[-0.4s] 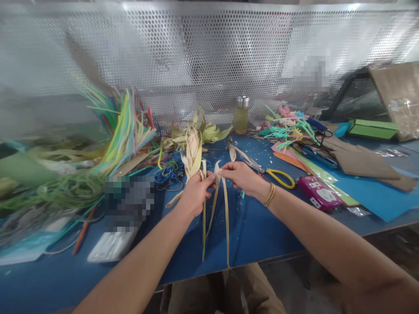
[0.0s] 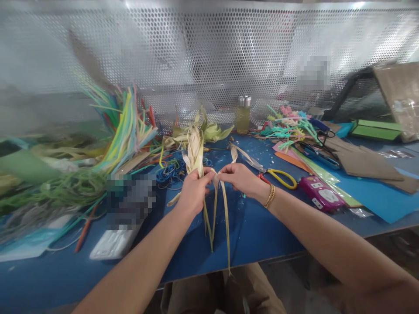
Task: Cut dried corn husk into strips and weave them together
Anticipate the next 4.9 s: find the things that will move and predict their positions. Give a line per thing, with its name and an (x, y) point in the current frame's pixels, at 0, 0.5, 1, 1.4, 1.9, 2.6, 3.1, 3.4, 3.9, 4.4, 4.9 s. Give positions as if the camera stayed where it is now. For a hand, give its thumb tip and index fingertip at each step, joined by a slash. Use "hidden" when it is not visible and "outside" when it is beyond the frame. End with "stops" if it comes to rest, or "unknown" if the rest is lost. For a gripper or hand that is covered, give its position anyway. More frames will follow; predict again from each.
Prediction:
bunch of dried corn husk strips: (217, 194) (215, 194) (216, 194) (217, 194) (220, 194) (224, 192) (235, 193) (224, 198) (213, 201) (221, 201) (221, 198)
left hand: (219, 173)/(213, 174) (217, 169)/(213, 175) (220, 171)/(216, 177) (220, 174)/(218, 174) (226, 183)/(222, 178) (229, 192)/(225, 187) (217, 172)/(220, 175) (217, 173)/(220, 178) (218, 170)/(219, 176) (224, 173)/(223, 171) (230, 181)/(229, 180)
right hand: (217, 178)/(219, 179) (216, 178)/(218, 179) (214, 170)/(221, 173) (216, 167)/(222, 170) (222, 161)/(227, 166) (232, 151)/(236, 158) (230, 153)/(236, 159) (219, 163)/(222, 166) (218, 164)/(224, 168) (220, 162)/(226, 167) (223, 160)/(232, 165)

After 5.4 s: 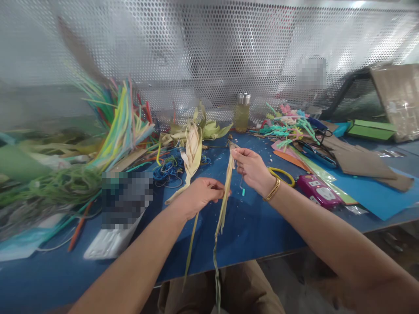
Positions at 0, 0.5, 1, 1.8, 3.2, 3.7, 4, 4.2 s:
bunch of dried corn husk strips: (225, 194) (231, 195) (224, 208) (232, 195) (223, 200) (232, 192) (226, 192) (218, 200)
left hand: (229, 194)/(229, 194) (196, 149)/(209, 156) (198, 154)/(212, 158) (218, 171)/(217, 174) (222, 182)/(224, 185) (234, 200)/(232, 194) (227, 192)/(230, 188) (217, 163)/(224, 172)
right hand: (231, 152)/(235, 154) (232, 150)/(235, 153) (209, 178)/(210, 179) (222, 162)/(223, 162) (222, 158)/(229, 164) (234, 147)/(238, 155) (230, 149)/(235, 157) (217, 161)/(221, 166)

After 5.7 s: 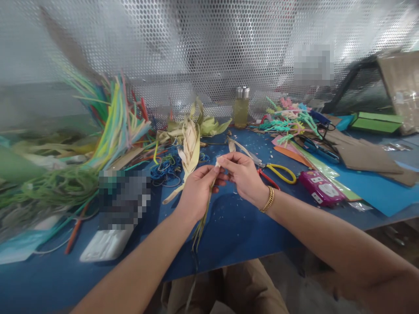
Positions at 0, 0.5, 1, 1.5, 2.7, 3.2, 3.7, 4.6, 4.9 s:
bunch of dried corn husk strips: (207, 206) (207, 206) (196, 199) (193, 200) (195, 201) (201, 202) (216, 195) (221, 190) (221, 188)
left hand: (222, 167)/(223, 174) (221, 170)/(221, 178) (216, 163)/(216, 170) (222, 169)/(221, 177) (214, 166)/(213, 171) (216, 163)/(217, 166) (226, 176)/(229, 179) (225, 179)/(220, 185) (225, 178)/(218, 187)
right hand: (218, 159)/(222, 163) (218, 159)/(223, 164) (243, 137)/(219, 149) (231, 147)/(210, 170) (220, 162)/(221, 164) (219, 160)/(219, 158) (220, 153)/(228, 158) (226, 151)/(232, 156) (226, 152)/(231, 157)

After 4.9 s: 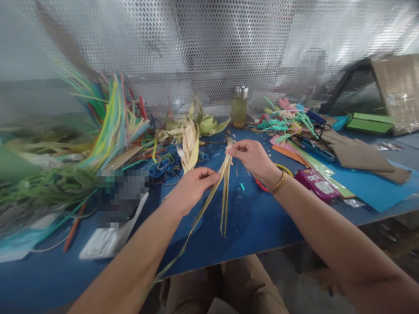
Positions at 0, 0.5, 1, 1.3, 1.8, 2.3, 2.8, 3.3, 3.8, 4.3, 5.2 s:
thin string: hidden hidden (233, 172) (233, 172) (233, 173) (232, 173) (234, 172) (235, 170) (236, 169) (239, 167) (244, 164)
left hand: (224, 175)/(217, 184) (222, 173)/(218, 171) (223, 175)/(217, 183) (223, 175)/(217, 183) (224, 175)/(216, 182) (223, 177)/(217, 175) (223, 180)/(220, 179) (225, 176)/(220, 181) (229, 185)/(224, 183) (223, 177)/(232, 181) (230, 177)/(227, 181)
right hand: (225, 150)/(229, 155) (223, 150)/(229, 157) (222, 150)/(229, 158) (221, 149)/(229, 158) (220, 150)/(228, 158) (220, 150)/(228, 157) (223, 149)/(228, 155) (225, 148)/(232, 154) (229, 149)/(235, 153) (232, 146)/(237, 151) (239, 141)/(244, 146)

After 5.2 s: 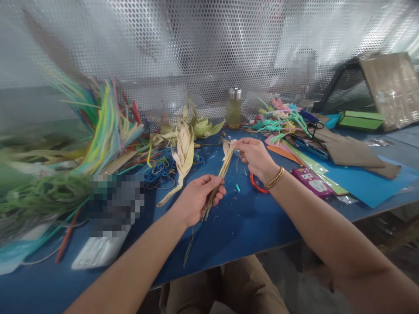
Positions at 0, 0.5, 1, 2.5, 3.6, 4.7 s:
bunch of dried corn husk strips: (219, 181) (218, 178) (220, 180) (204, 165) (217, 178) (194, 158)
left hand: (223, 179)/(221, 184) (225, 178)/(225, 183) (224, 181)/(228, 185) (207, 174)/(210, 175) (215, 185)/(219, 193) (193, 170)/(196, 178)
right hand: (232, 143)/(237, 148) (233, 141)/(239, 147) (234, 141)/(239, 145) (236, 146)/(231, 147) (229, 156)/(231, 159) (199, 186)/(202, 192)

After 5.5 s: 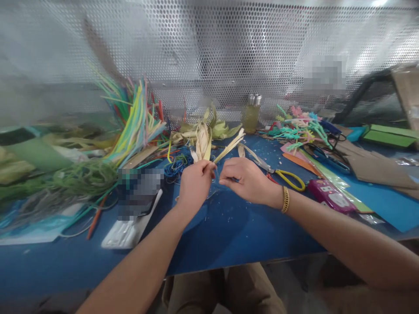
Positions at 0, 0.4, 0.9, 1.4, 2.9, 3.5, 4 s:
bunch of dried corn husk strips: (219, 158) (247, 184) (206, 155) (224, 173) (225, 172) (224, 171) (225, 178)
thin string: hidden (235, 175) (216, 167) hidden (221, 171) (223, 173) hidden
left hand: (213, 166)/(216, 173) (230, 182)/(233, 189) (210, 160)/(212, 163) (220, 175)/(223, 180) (217, 173)/(219, 176) (222, 169)/(220, 177) (225, 171)/(225, 178)
right hand: (221, 180)/(225, 186) (236, 170)/(237, 173) (220, 166)/(218, 169) (225, 164)/(229, 168) (224, 168)/(227, 170) (222, 171)/(226, 173) (226, 178)/(228, 181)

